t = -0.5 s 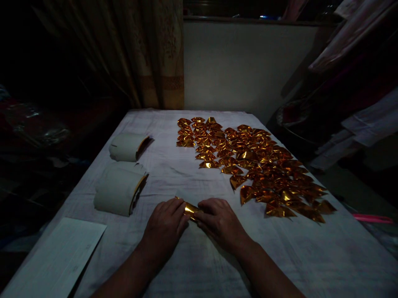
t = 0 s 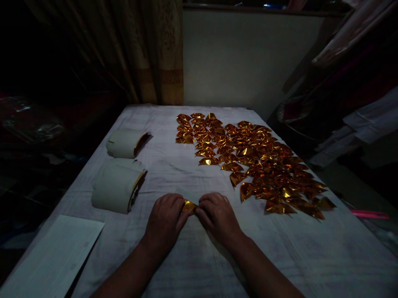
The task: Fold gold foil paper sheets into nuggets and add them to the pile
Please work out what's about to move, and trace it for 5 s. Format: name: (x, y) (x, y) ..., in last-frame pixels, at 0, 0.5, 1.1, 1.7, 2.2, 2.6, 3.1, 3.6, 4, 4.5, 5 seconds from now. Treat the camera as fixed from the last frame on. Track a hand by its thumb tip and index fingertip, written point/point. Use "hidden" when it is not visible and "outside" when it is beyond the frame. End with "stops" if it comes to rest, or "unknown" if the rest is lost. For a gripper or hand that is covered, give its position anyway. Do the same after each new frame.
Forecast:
left hand: (187, 209)/(186, 206) (189, 209)/(187, 206) (188, 209)/(186, 207) (187, 209)/(186, 207) (173, 206)/(183, 199) (180, 208)/(183, 203) (184, 209)/(183, 212) (182, 203)/(181, 204) (180, 203)/(180, 204) (178, 203)/(178, 207) (193, 224)/(196, 202)
right hand: (197, 208)/(197, 211) (197, 206)/(200, 210) (198, 205)/(198, 208) (196, 203)/(199, 204) (195, 213)/(192, 207) (191, 217)/(194, 208) (199, 210)/(196, 207) (201, 200)/(202, 204) (203, 199)/(200, 198) (193, 218)/(193, 197) (197, 218)/(197, 198)

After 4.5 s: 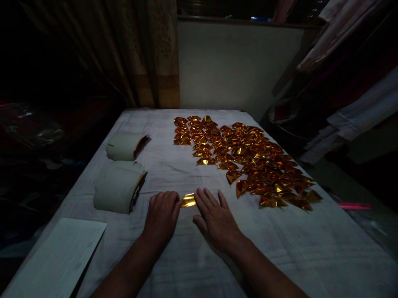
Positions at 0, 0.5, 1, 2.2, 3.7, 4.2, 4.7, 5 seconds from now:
gold foil paper sheet: (188, 200) (194, 200) (190, 200) (200, 206) (188, 199) (187, 195) stops
left hand: (178, 201)/(178, 205) (192, 221)/(194, 200) (180, 223)/(182, 204) (190, 210)/(194, 209) (178, 205)/(190, 186) (180, 203)/(191, 185) (183, 205)/(190, 185) (184, 206)/(189, 185)
right hand: (193, 215)/(191, 196) (196, 215)/(195, 196) (192, 214)/(193, 193) (214, 211)/(207, 195) (197, 215)/(188, 204) (187, 212)/(185, 212) (191, 204)/(189, 209) (192, 203)/(189, 207)

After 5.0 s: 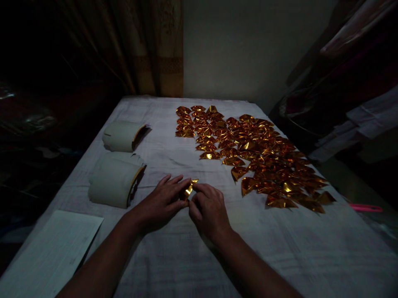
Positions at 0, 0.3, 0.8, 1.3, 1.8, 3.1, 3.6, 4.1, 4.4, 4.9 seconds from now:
left hand: (186, 203)/(192, 181) (185, 204)/(192, 180) (180, 203)/(190, 178) (180, 204)/(190, 178) (174, 198)/(194, 185) (188, 219)/(196, 202) (189, 220)/(198, 203) (189, 220)/(197, 204) (188, 221)/(196, 205) (178, 207)/(183, 206)
right hand: (194, 201)/(191, 205) (192, 201)/(191, 204) (200, 202)/(194, 200) (214, 193)/(206, 183) (206, 190)/(198, 185) (199, 198)/(196, 197) (200, 199)/(194, 197) (203, 202)/(196, 200) (208, 208)/(199, 202) (198, 206)/(196, 200)

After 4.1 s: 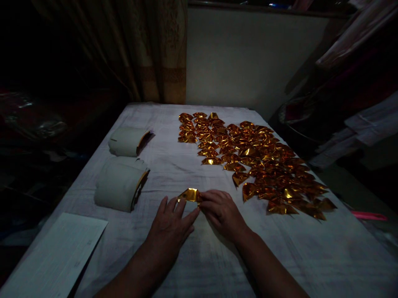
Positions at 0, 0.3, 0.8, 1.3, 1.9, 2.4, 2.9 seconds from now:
left hand: (191, 225)/(199, 209) (190, 226)/(198, 210) (181, 212)/(185, 210) (180, 207)/(185, 204) (181, 202)/(184, 202) (181, 195)/(181, 194) (182, 191)/(181, 191)
right hand: (205, 207)/(198, 205) (210, 213)/(200, 206) (200, 211)/(198, 205) (197, 210)/(195, 204) (198, 204)/(194, 200) (201, 194)/(199, 195) (205, 192)/(200, 191)

